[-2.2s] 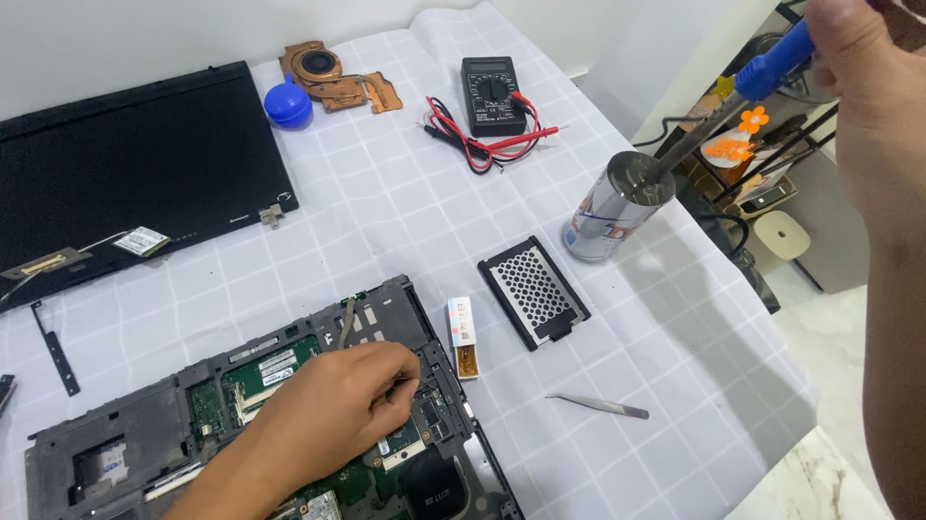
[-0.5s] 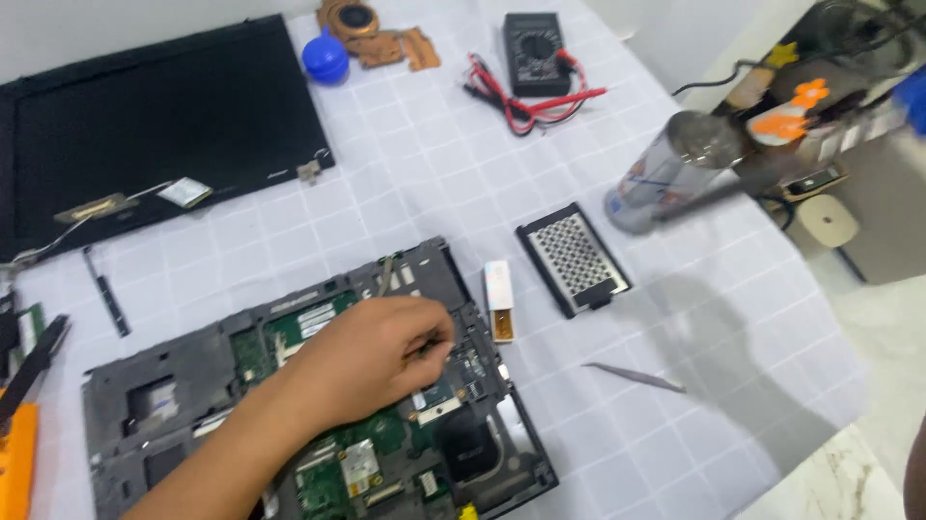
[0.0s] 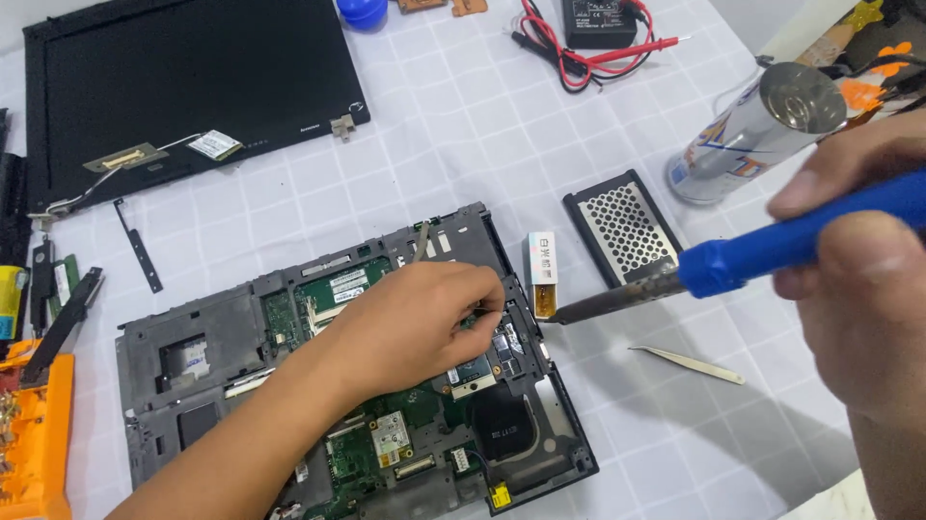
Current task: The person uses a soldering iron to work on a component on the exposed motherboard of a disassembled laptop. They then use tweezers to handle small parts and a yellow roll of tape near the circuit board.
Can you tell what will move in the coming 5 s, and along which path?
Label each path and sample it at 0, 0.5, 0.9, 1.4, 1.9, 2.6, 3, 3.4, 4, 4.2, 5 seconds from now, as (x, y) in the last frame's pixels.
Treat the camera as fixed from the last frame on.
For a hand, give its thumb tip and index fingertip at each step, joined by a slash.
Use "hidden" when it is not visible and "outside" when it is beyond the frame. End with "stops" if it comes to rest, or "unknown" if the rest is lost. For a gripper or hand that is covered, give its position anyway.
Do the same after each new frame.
blue-handled soldering iron: (731, 263) (654, 242) (643, 259) (636, 267) (626, 267) (621, 274) (621, 274) (616, 274) (608, 270) (608, 266) (609, 250)
right hand: (853, 221)/(815, 193) (670, 225)/(712, 151) (659, 251)/(721, 172) (632, 265)/(697, 192) (613, 272)/(677, 200) (608, 290)/(684, 215) (607, 289)/(649, 212) (597, 293)/(640, 216) (584, 297)/(621, 208) (584, 294)/(621, 206) (587, 279)/(639, 199)

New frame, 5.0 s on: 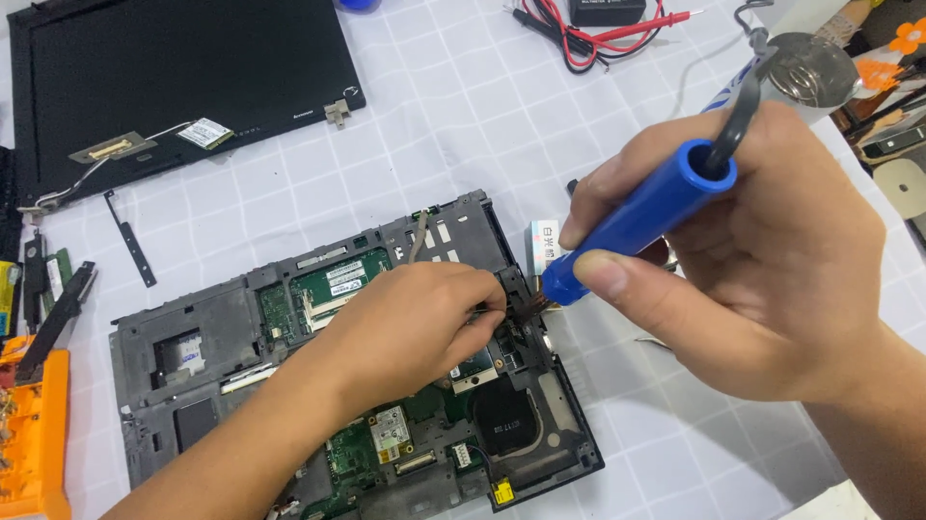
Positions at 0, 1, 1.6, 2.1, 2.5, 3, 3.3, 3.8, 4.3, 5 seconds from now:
left hand: (494, 320)/(482, 332) (495, 321)/(485, 329) (496, 320)/(491, 327) (495, 319)/(491, 323) stops
right hand: (591, 268)/(647, 181) (595, 266)/(650, 171) (594, 257)/(636, 177) (589, 253)/(614, 182) (597, 243)/(629, 175) (585, 249)/(607, 187) (586, 258)/(608, 190) (586, 265)/(609, 194) (585, 262)/(619, 198) (580, 262)/(615, 202)

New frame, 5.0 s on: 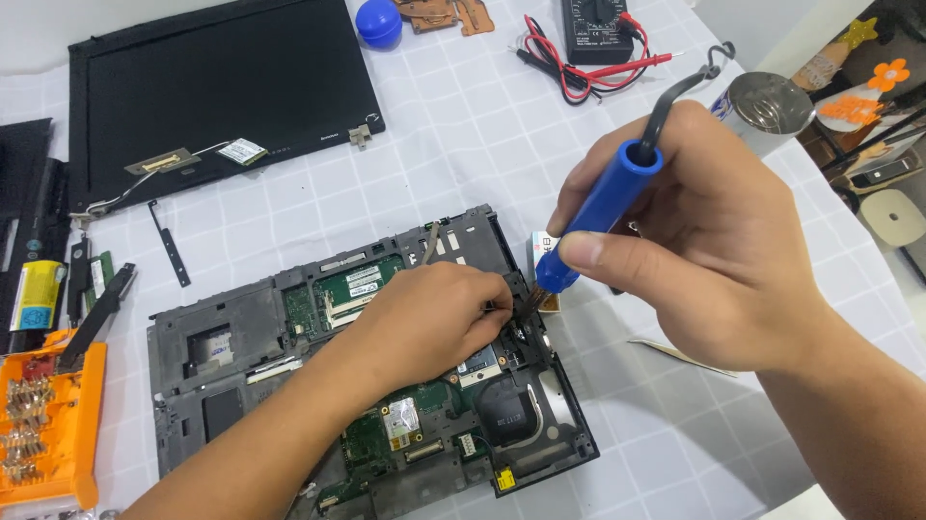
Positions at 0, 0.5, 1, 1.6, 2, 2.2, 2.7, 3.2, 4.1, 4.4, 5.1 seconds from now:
blue-handled soldering iron: (586, 227) (589, 225) (600, 218) (599, 210) (598, 209) (599, 211) (591, 214) (593, 213) (631, 177) (658, 206) (675, 197)
left hand: (502, 316)/(499, 317) (500, 315)/(497, 319) (492, 311)/(492, 321) (477, 306)/(493, 312) (472, 306)/(482, 307) (469, 309)/(479, 312) (470, 313)/(476, 316) (471, 315)/(477, 315) (473, 313)/(480, 319) (475, 312)/(481, 318) (482, 302)/(484, 300)
right hand: (569, 246)/(596, 199) (573, 244)/(595, 194) (577, 236)/(619, 188) (578, 223)/(610, 160) (577, 223)/(606, 160) (578, 225)/(604, 164) (571, 230)/(604, 182) (576, 228)/(609, 178) (714, 89)/(671, 88) (807, 107)/(719, 110) (828, 47)/(723, 93)

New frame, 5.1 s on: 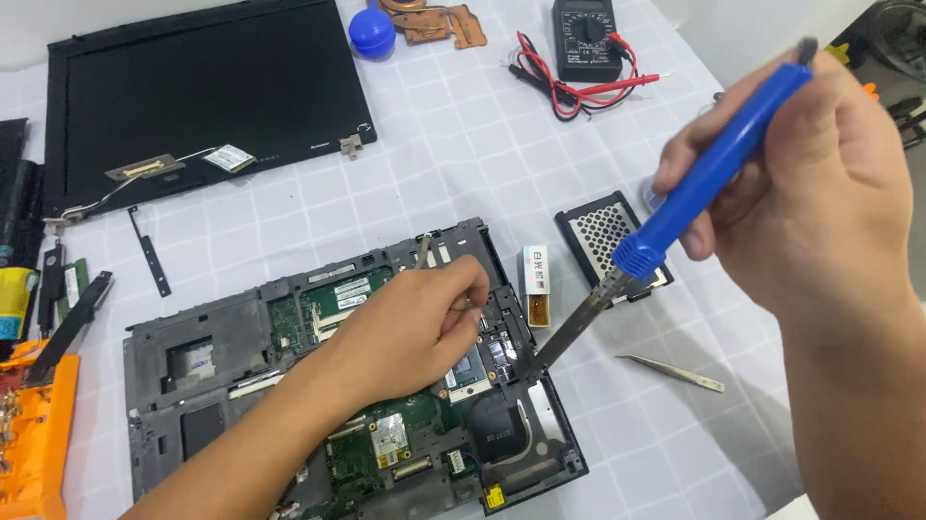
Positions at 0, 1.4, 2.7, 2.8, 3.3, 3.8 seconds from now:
blue-handled soldering iron: (668, 221) (567, 241) (543, 248) (547, 247) (612, 240) (685, 184)
left hand: (474, 318)/(476, 315) (481, 328)/(485, 328) (484, 327)/(485, 331) (482, 327)/(485, 331) (478, 325)/(481, 330) (448, 329)/(464, 318)
right hand: (819, 86)/(715, 122) (584, 207)/(571, 186) (561, 246)/(534, 224) (566, 240)/(539, 222) (692, 205)/(651, 159) (868, 65)/(774, 65)

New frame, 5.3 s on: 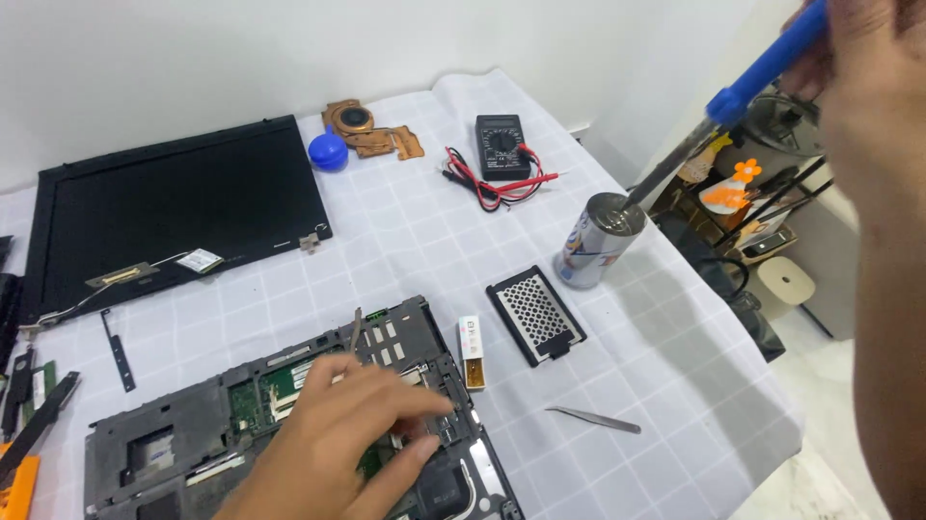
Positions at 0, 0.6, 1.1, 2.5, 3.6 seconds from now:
blue-handled soldering iron: (738, 95) (706, 127) (677, 146) (673, 162) (673, 162)
curved metal tweezers: (596, 419) (596, 419) (596, 419) (596, 419) (469, 386)
small yellow roll: hidden (367, 379) (359, 387) (343, 413) (324, 410)
left hand: (434, 434)/(448, 407) (396, 431)/(411, 405) (383, 441)/(398, 421) (405, 461)/(410, 439) (367, 439)/(370, 442)
right hand: outside/(802, 12) (779, 31)/(755, 53) (729, 68)/(715, 72) (649, 371)/(648, 352) (475, 395)/(473, 381)

